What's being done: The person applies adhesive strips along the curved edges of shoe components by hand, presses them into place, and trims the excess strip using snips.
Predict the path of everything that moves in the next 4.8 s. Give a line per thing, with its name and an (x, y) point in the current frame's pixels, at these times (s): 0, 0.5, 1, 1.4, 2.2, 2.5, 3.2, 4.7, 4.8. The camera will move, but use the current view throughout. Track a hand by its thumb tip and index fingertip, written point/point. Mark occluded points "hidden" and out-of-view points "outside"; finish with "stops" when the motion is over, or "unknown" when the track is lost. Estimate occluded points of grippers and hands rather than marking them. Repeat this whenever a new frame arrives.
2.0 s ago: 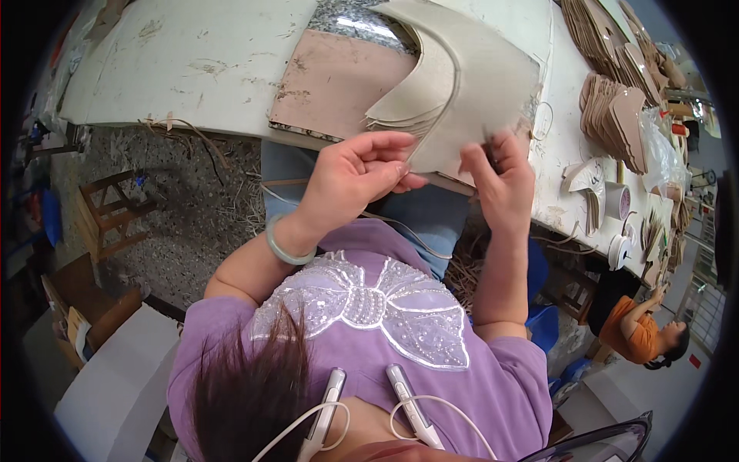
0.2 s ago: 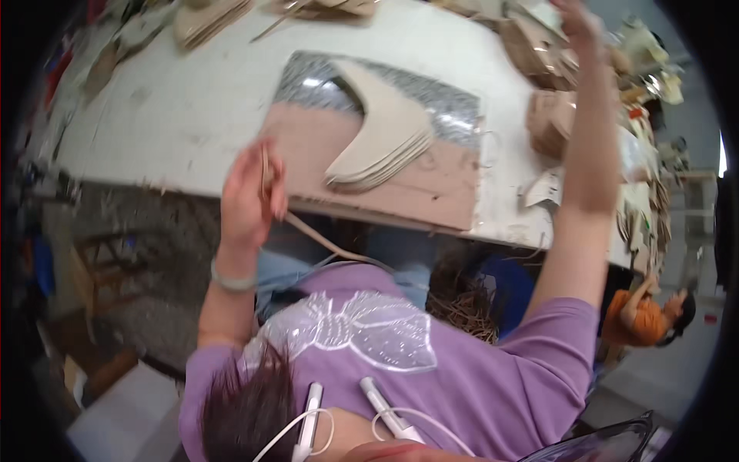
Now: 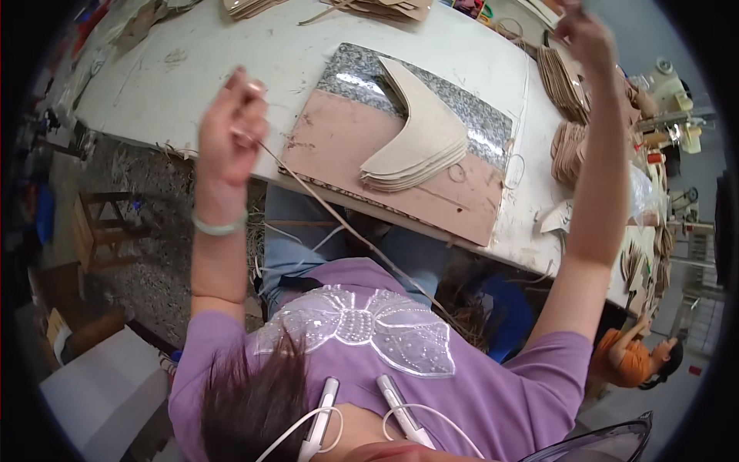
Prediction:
beige curved shoe piece: (427, 125) (427, 125) (427, 125) (427, 125) (424, 122) (458, 148) (384, 209) (390, 215) (390, 215)
small metal snips: (570, 9) (272, 211) (442, 291) (433, 220) (396, 57) (400, 66) (417, 109) (427, 119) (427, 119)
long brown adhesive strip: (318, 199) (218, 133) (247, 210) (219, 225) (290, 186) (305, 169) hidden (357, 194) (356, 196)
left hand: (236, 78)/(250, 74) (143, 43)/(145, 50) (91, 114)/(91, 116) (53, 130)/(61, 113) (245, 123)/(259, 98) (299, 108)/(314, 97) unknown
right hand: (534, 28)/(527, 26) (283, 196)/(255, 181) (456, 298)/(447, 288) (446, 106)/(444, 94) (390, 67)/(407, 51) (416, 65)/(414, 60) (374, 106)/(368, 119) (389, 113)/(387, 113) unknown

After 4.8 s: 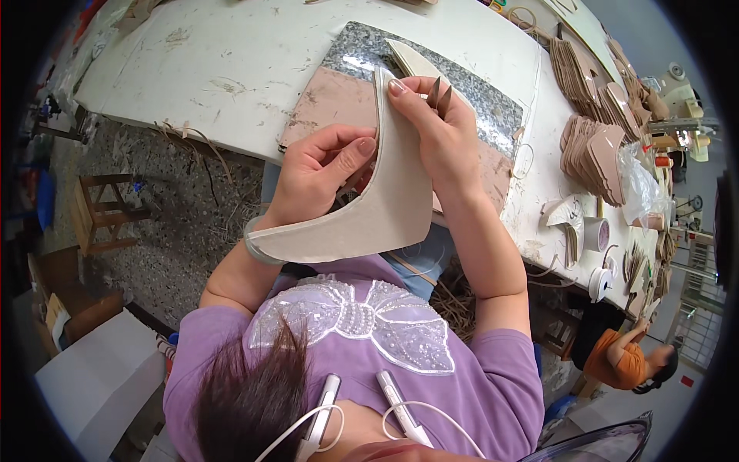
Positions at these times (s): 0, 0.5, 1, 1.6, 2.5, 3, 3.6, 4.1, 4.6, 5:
beige curved shoe piece: (395, 199) (395, 201) (377, 184) (385, 200) (389, 191) (383, 136) (431, 142) (426, 138) (423, 132) (450, 133)
small metal snips: (439, 98) (437, 100) (420, 119) (430, 135) (431, 140) (468, 164) (472, 182) (466, 180) (438, 199) (480, 189)
long brown adhesive strip: (360, 176) (369, 176) (351, 147) (357, 166) (356, 182) (382, 248) (369, 200) (375, 206) (367, 206) (404, 193)
left hand: (363, 141)/(379, 137) (365, 161)/(376, 154) (347, 138)/(356, 136) (353, 148)/(363, 141) (351, 172)/(366, 167) (350, 126)/(360, 127) (383, 166)/(395, 165) (381, 168)/(392, 168) (387, 164)/(392, 166) (392, 196)/(406, 186)

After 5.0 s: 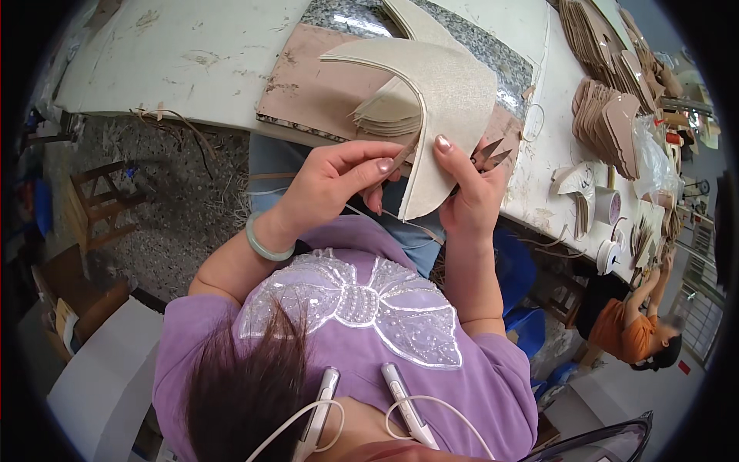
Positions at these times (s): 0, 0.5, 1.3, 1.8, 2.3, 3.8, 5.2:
beige curved shoe piece: (453, 90) (450, 95) (474, 82) (467, 92) (453, 99) (575, 21) hidden
beige curved shoe piece: (430, 28) (430, 28) (430, 28) (430, 28) (430, 28) (430, 28) (431, 70)
small metal snips: (488, 156) (482, 157) (494, 155) (470, 186) (413, 196) hidden outside
long brown adhesive strip: (400, 159) (401, 171) (396, 210) (399, 199) (401, 190) (398, 204) (316, 109)
left hand: (385, 164)/(402, 151) (391, 175)/(410, 144) (388, 194)/(412, 177) (404, 185)/(416, 162) (395, 195)/(382, 166) (329, 115)/(370, 115) (258, 14)/(286, 3)
right hand: (448, 138)/(447, 120) (439, 142)/(443, 119) (453, 132)/(465, 110) (448, 182)/(455, 172) (422, 201)/(405, 204) (612, 35)/(599, 36) (395, 8)/outside

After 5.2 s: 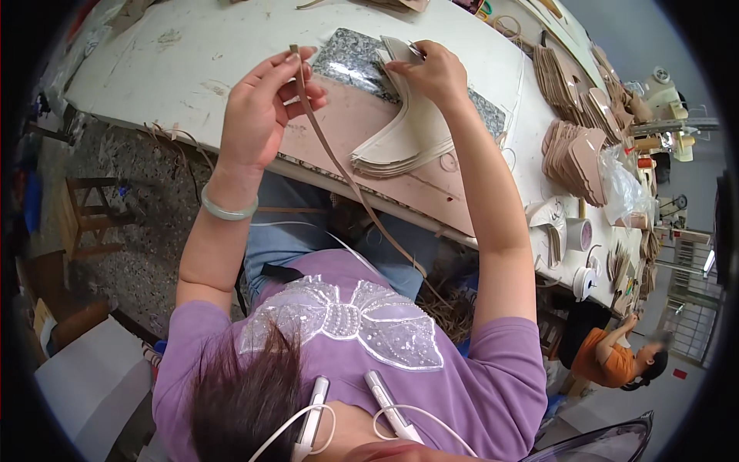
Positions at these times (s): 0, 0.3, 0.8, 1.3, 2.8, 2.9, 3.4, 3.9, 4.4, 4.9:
beige curved shoe piece: (418, 121) (433, 114) (458, 200) (428, 206) (434, 216) (434, 215) (438, 220) (433, 185) (466, 170) (464, 168)
small metal snips: (417, 51) (433, 54) (475, 79) (470, 108) (490, 132) (490, 133) (486, 133) (492, 166) (497, 213) (495, 213)
long brown adhesive strip: (327, 148) (336, 150) (371, 153) (390, 160) (416, 184) (416, 186) (428, 184) (434, 251) (430, 181) (425, 202)
left hand: (290, 61)/(311, 54) (305, 69)/(326, 61) (380, 73)/(389, 68) (399, 93)/(409, 83) (423, 160)/(437, 146) (420, 163)/(436, 149) (420, 185)/(436, 172) (412, 152)/(415, 165) (431, 171)/(442, 164) (429, 190)/(438, 179)
right hand: (391, 65)/(417, 52) (412, 62)/(433, 47) (428, 71)/(425, 85) (433, 97)/(424, 105) (465, 112)/(457, 122) (461, 114)/(456, 120) (459, 117)/(457, 122) (488, 149)/(468, 136) (469, 187)/(473, 179) (465, 190)/(470, 176)

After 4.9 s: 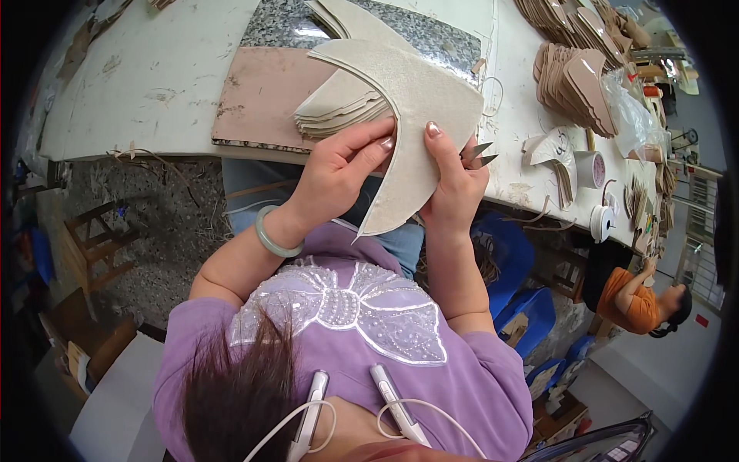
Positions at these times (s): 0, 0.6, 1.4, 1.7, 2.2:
beige curved shoe piece: (430, 106) (433, 107) (448, 110) (437, 111) (436, 105)
long brown adhesive strip: (385, 156) (383, 170) (401, 167) (397, 177) (389, 202)
left hand: (385, 141)/(397, 125) (384, 152)/(400, 142) (388, 170)/(407, 160) (389, 178)/(405, 160) (387, 189)/(405, 168)
right hand: (432, 133)/(439, 115) (436, 130)/(438, 118) (442, 152)/(441, 135) (433, 148)/(432, 131) (431, 144)/(430, 127)

